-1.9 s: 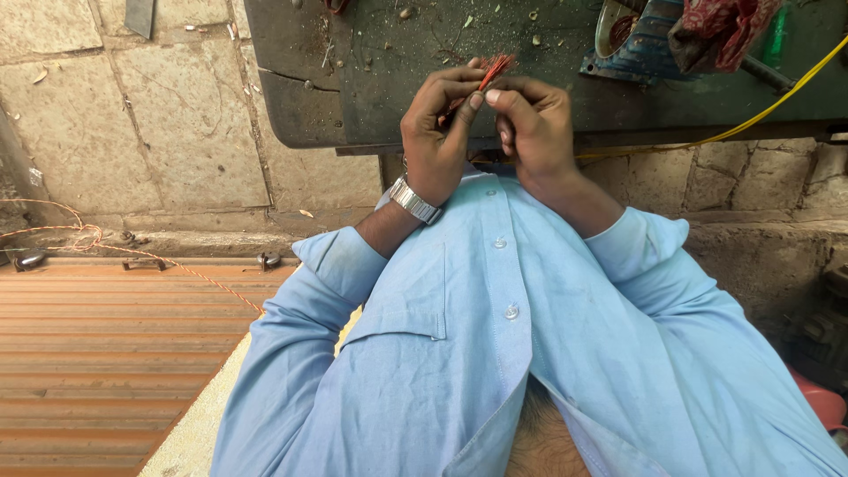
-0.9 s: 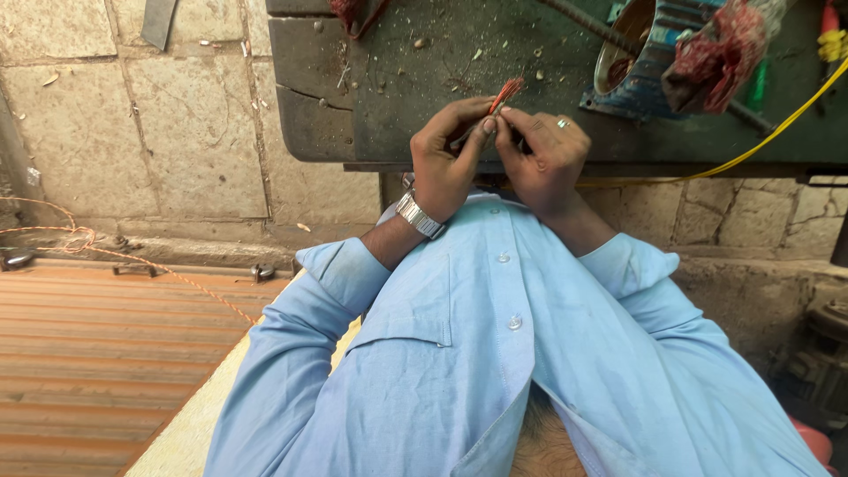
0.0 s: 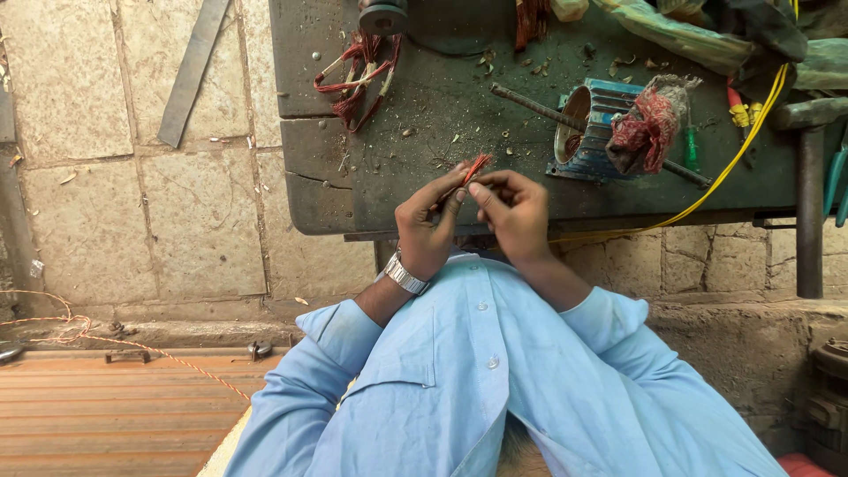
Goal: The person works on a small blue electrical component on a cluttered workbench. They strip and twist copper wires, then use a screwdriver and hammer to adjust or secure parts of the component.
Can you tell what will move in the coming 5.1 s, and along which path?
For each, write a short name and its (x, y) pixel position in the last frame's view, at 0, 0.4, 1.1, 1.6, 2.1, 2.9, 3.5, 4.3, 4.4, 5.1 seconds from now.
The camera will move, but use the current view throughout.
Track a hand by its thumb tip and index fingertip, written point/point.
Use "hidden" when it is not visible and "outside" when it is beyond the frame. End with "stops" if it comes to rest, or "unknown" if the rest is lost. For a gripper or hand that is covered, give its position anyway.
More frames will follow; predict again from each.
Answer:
small copper wire coil bundle: (469, 175) (475, 175) (479, 181) (471, 182) (470, 178) (470, 181) (472, 180) (474, 185) (472, 185) (418, 170)
left hand: (461, 193)/(464, 172) (465, 194)/(467, 175) (461, 196)/(464, 187) (459, 197)/(461, 186) (461, 197)/(462, 186) (459, 199)/(460, 187) (461, 194)/(463, 185) (472, 190)/(473, 181) (473, 189)/(474, 182) (405, 177)/(410, 169)
right hand: (475, 190)/(474, 184) (474, 194)/(477, 186) (474, 195)/(479, 187) (470, 194)/(474, 186) (478, 189)/(474, 196) (481, 189)/(478, 196) (474, 192)/(476, 183) (478, 193)/(483, 185) (479, 191)/(483, 185) (494, 180)/(485, 178)

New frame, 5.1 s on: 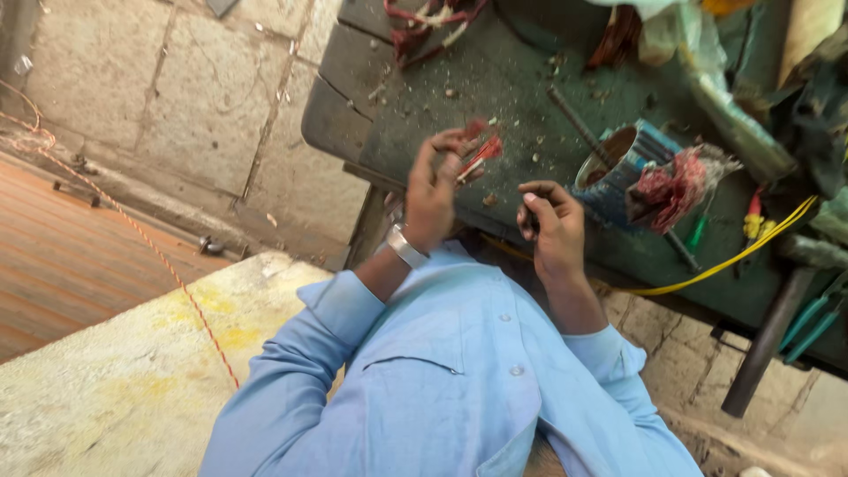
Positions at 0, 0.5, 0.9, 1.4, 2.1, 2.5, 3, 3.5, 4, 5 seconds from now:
small copper wire coil bundle: (477, 148) (442, 126) (463, 151) (438, 137) (381, 104) outside outside stops
yellow electrical cable: (749, 249) (749, 249) (749, 249) (749, 249) (749, 249) (749, 249) (749, 249) (722, 269) (814, 311) (565, 226)
left hand: (452, 154)/(460, 149) (413, 123)/(427, 109) (425, 144)/(435, 146) (421, 151)/(433, 145) (372, 116)/(382, 123) (346, 20)/(335, 7) (341, 66)/(333, 38) (434, 137)/(433, 97) (533, 247)/(538, 219) (373, 281)/(360, 293)
right hand: (527, 197)/(520, 192) (485, 176)/(479, 166) (455, 143)/(457, 124) (430, 147)/(435, 121) (413, 132)/(417, 118) (421, 153)/(425, 140) (704, 223)/(687, 231) (746, 258)/(750, 253) (841, 327)/outside unknown

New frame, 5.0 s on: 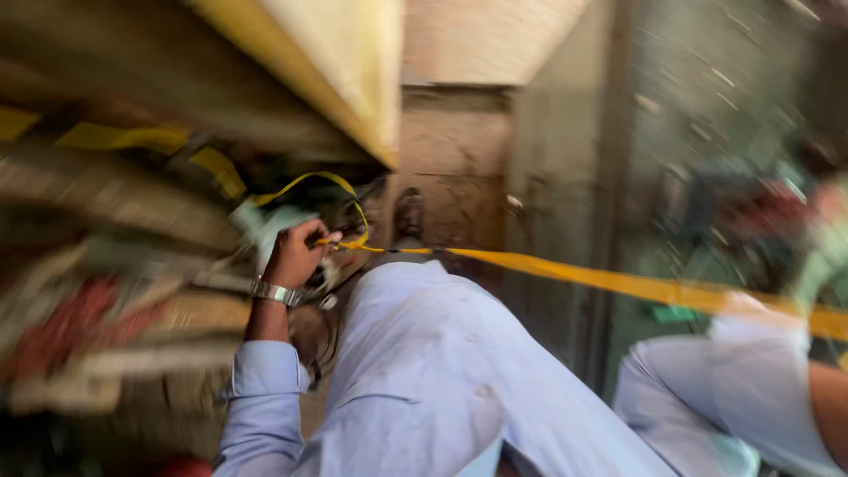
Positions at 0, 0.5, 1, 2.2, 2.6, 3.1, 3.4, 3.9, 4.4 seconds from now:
yellow electrical cable: (530, 265) (399, 141) (397, 146) (327, 288) hidden hidden hidden hidden hidden
red and grey rag: (766, 208) (766, 208) (766, 208) (766, 208) (766, 208) (701, 96) (677, 103) (697, 100) outside
left hand: (336, 239)/(321, 244) outside (10, 102)/outside (475, 217)/(476, 191) (596, 118)/(611, 90) (731, 109)/(720, 55) (730, 99)/(738, 66) (726, 70)/(732, 67) (714, 153)/(790, 98)

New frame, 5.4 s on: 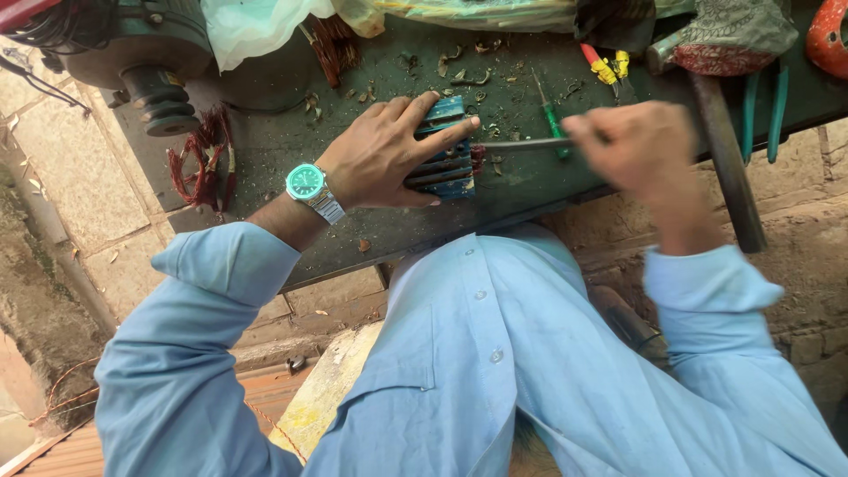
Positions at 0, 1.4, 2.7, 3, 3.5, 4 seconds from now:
ribbed steel rod: (556, 142) (529, 124) stops
blue finned motor housing: (437, 148) (326, 210) (316, 210) (322, 206) stops
left hand: (432, 211)/(476, 118) (348, 238)/(279, 183) (346, 237)/(313, 198) stops
right hand: (568, 124)/(591, 137) (565, 143)/(567, 138) (457, 147)/(449, 144) (512, 138)/(508, 130) (497, 134)/(493, 122) (434, 139)/(433, 130)

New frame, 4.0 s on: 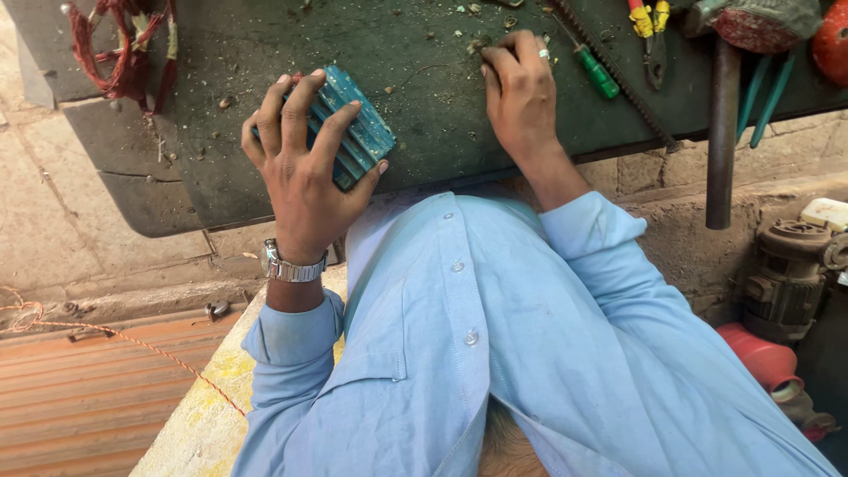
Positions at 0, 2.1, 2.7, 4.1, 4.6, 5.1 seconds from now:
blue finned motor housing: (344, 127) (339, 128) (340, 132) (332, 134) (330, 142) (329, 143)
green-handled screwdriver: (596, 72) (657, 23) stops
left hand: (381, 164)/(356, 109) (380, 165)/(355, 115) (380, 165)/(354, 114) (372, 174)/(355, 139) (373, 177)/(354, 144) (372, 177)/(351, 145)
right hand: (486, 64)/(487, 52) outside (582, 34)/outside (418, 21)/outside (429, 10)/outside (372, 39)/(347, 28)

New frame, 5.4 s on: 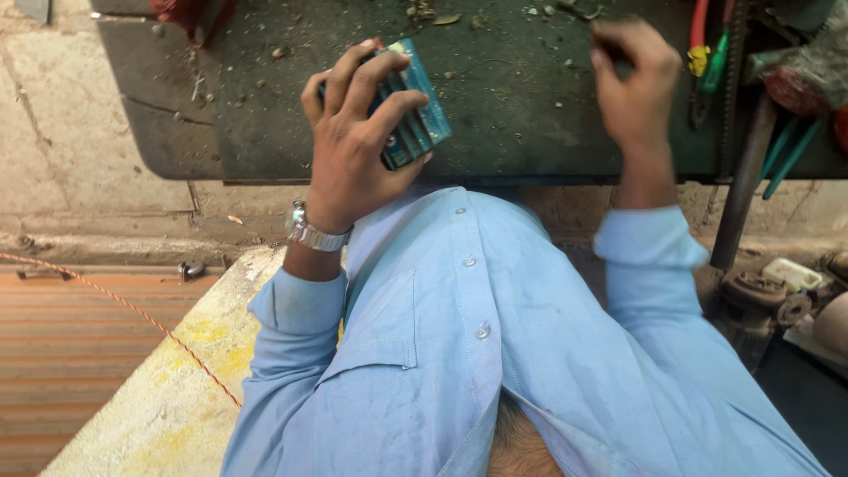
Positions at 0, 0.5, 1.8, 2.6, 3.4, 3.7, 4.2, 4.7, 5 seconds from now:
blue finned motor housing: (400, 103) (379, 120) (199, 276) (188, 235) (194, 207) stops
left hand: (427, 153)/(423, 108) (410, 160)/(387, 121) (231, 293)/(188, 289) (241, 261)/(196, 250) (249, 232)/(203, 201) (249, 230)/(198, 196) (243, 234)/(199, 193) (237, 239)/(199, 193) (235, 241)/(202, 195)
right hand: (600, 58)/(598, 31) (494, 128)/(497, 80) (383, 133)/(377, 54) (303, 113)/(292, 61) (341, 151)/(316, 106) (312, 137)/(302, 71) (347, 141)/(341, 72) (289, 117)/(273, 44) (349, 85)/(375, 16)

